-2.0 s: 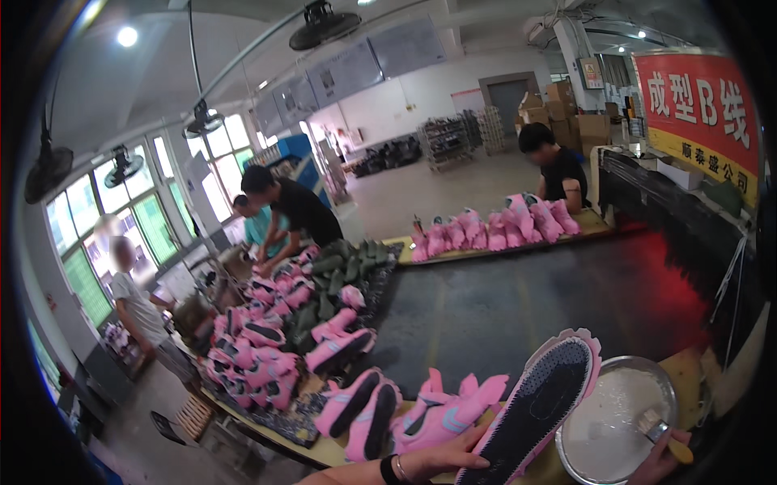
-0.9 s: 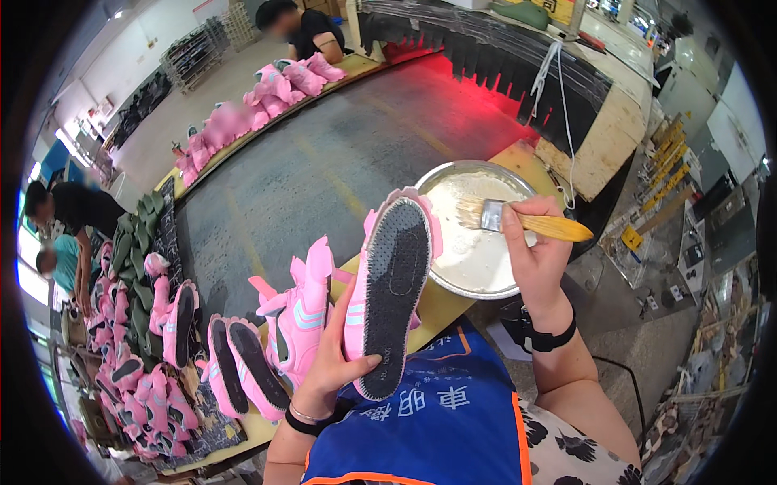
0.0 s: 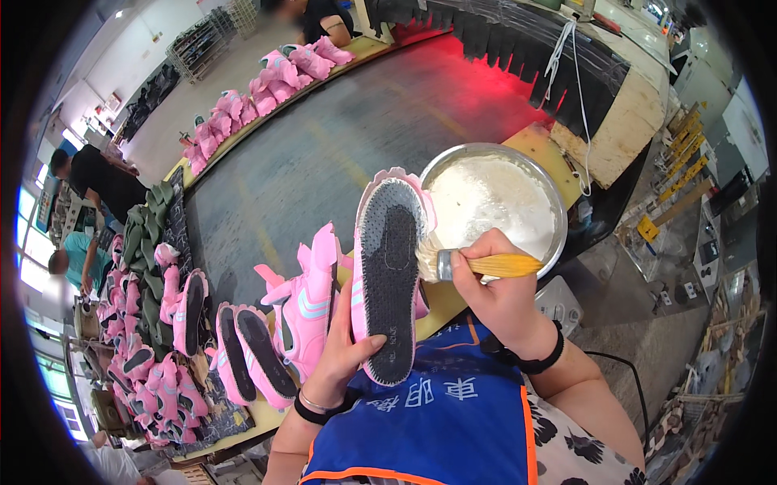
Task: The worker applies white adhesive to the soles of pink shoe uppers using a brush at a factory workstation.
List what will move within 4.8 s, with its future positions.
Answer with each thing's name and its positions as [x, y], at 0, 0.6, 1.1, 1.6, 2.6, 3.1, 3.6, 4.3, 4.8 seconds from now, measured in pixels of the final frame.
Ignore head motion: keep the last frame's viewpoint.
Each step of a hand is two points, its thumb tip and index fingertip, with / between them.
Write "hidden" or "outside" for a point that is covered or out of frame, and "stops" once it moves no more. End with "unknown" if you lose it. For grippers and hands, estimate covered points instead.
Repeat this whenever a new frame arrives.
yellow-handled glue brush: [477, 264] [496, 188] [509, 225] [500, 206] [500, 211] [467, 265] [483, 218] [584, 193] [578, 171]
pink shoe upper with dark sole: [391, 276] [392, 286] [392, 283] [406, 296] [410, 309] [409, 318] [416, 314] [402, 293] [182, 348]
left hand: [384, 341]/[366, 273] [381, 351]/[368, 278] [380, 348]/[366, 278] [391, 360]/[384, 282] [379, 358]/[394, 301] [383, 360]/[400, 304] [386, 362]/[397, 297] [378, 366]/[363, 273] [215, 389]/[158, 368]
right hand: [455, 254]/[468, 259] [477, 182]/[487, 184] [489, 218]/[499, 224] [482, 203]/[493, 205] [478, 217]/[485, 203] [457, 280]/[450, 270] [475, 225]/[481, 216] [582, 182]/[581, 186] [583, 161]/[591, 165]

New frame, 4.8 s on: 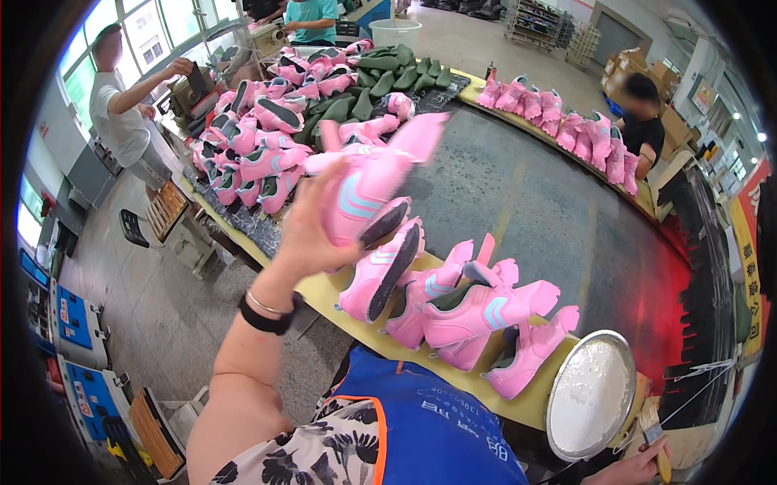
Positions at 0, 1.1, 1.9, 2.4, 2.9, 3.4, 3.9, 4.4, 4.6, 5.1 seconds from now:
yellow-handled glue brush: [656, 436] [667, 437] [663, 455] [649, 454] [650, 462] [632, 464] [634, 442] [641, 413] [624, 412] [639, 392]
pink shoe upper with dark sole: [374, 184] [301, 218] stops
pink shoe upper with dark sole: [362, 230] [362, 230] [357, 232] [361, 230] [350, 231] [345, 236] stops
pink shoe upper with dark sole: [381, 272] [381, 272] [381, 272] [381, 272] [381, 272] [394, 263] [383, 263] stops
pink shoe upper with dark sole: [488, 312] [488, 312] [488, 312] [488, 312] [488, 312] [488, 312] [499, 296] [537, 369] [530, 372] [528, 378]
left hand: [355, 245]/[340, 164] [293, 242]/[278, 205] [383, 250]/[364, 227] [373, 244]/[351, 216] [351, 261]/[327, 226] [397, 266]/[392, 261] [463, 331]/[472, 274] [483, 398]/[507, 339] [483, 400]/[504, 347] [478, 404]/[502, 353]
right hand: [665, 435]/[661, 441] [676, 438]/[675, 435] [672, 459]/[673, 450] [663, 457]/[663, 451] [660, 464]/[654, 462] [643, 463]/[640, 459] [643, 444]/[641, 434] [640, 409]/[652, 409] [608, 416]/[629, 409] [634, 380]/[640, 380]

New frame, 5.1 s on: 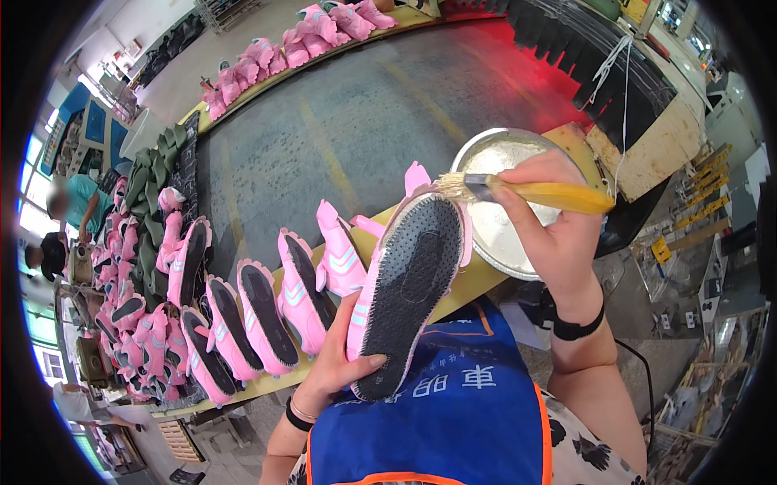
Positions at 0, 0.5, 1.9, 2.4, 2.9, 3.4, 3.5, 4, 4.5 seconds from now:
yellow-handled glue brush: [522, 192] [529, 212] [484, 187] [457, 268] [517, 170] [566, 181] [562, 182] [578, 172] [558, 184]
pink shoe upper with dark sole: [407, 291] [413, 291] [402, 284] [407, 283] [404, 290] [299, 267] [311, 261] [318, 281] [318, 281]
left hand: [385, 361]/[374, 290] [387, 361]/[379, 290] [387, 347]/[370, 282] [388, 344]/[377, 283] [393, 352]/[375, 286] [310, 316]/[268, 275] [321, 308]/[281, 267] [291, 302]/[251, 287] [254, 336]/[215, 328]
right hand: [498, 189]/[506, 181] [502, 192]/[516, 201] [465, 182]/[482, 192] [425, 285]/[448, 266] [504, 160]/[517, 163] [577, 171]/[571, 179] [573, 173]/[568, 179] [598, 169]/[590, 167] [564, 166]/[576, 155]

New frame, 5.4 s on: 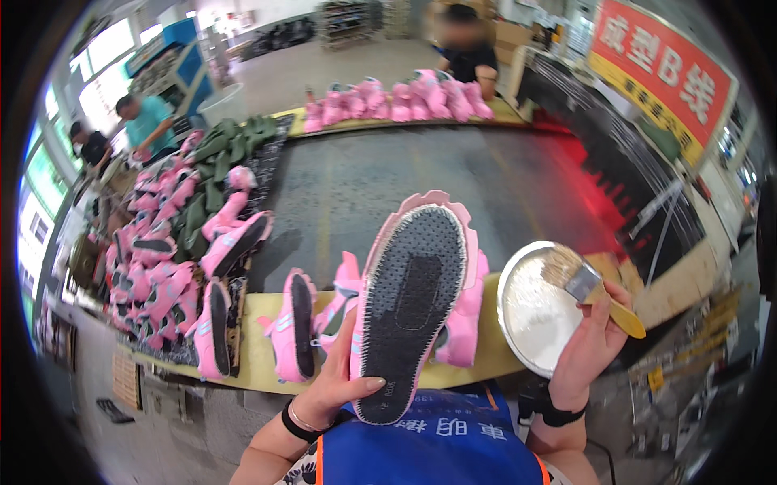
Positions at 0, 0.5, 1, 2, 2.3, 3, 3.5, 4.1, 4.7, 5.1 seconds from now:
yellow-handled glue brush: [591, 291] [569, 317] [544, 324] [550, 307] [629, 301] [673, 345] hidden hidden hidden [50, 336]
pink shoe upper with dark sole: [410, 309] [462, 332] [461, 332] [477, 330] [327, 293] [244, 317] [223, 316] [160, 387] hidden hidden
left hand: [386, 383]/[382, 306] [425, 392]/[418, 312] [417, 391]/[413, 315] [423, 389]/[417, 317] [329, 367]/[292, 286] [267, 335]/[238, 314] [273, 333]/[243, 316] [195, 441]/[196, 443] outside outside
right hand: [601, 297]/[606, 284] [536, 328]/[580, 308] [532, 307]/[551, 311] [538, 290]/[544, 304] [647, 302]/[644, 297] [674, 343]/[680, 332] [457, 207]/[466, 186] [121, 324]/[114, 306] [56, 325]/[50, 311] [53, 341]/[47, 330]

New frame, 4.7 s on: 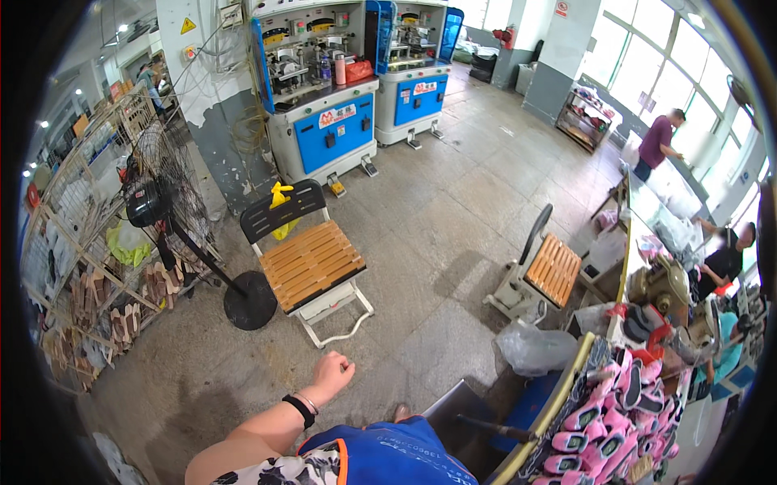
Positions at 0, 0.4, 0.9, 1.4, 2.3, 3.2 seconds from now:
yellow-handled glue brush: hidden [661, 332] [594, 187] [524, 101] [438, 54] [400, 43]
left hand: [354, 368]/[346, 371] [362, 324]/[357, 325] [357, 301]/[350, 309] [357, 165]/[354, 168] [284, 120]/[280, 124] [295, 112]/[291, 116]
right hand: [641, 464]/[653, 462] [655, 334]/[668, 333] [604, 182]/[605, 184] [528, 94]/[534, 96] [441, 49]/[441, 51] [403, 39]/[401, 41]

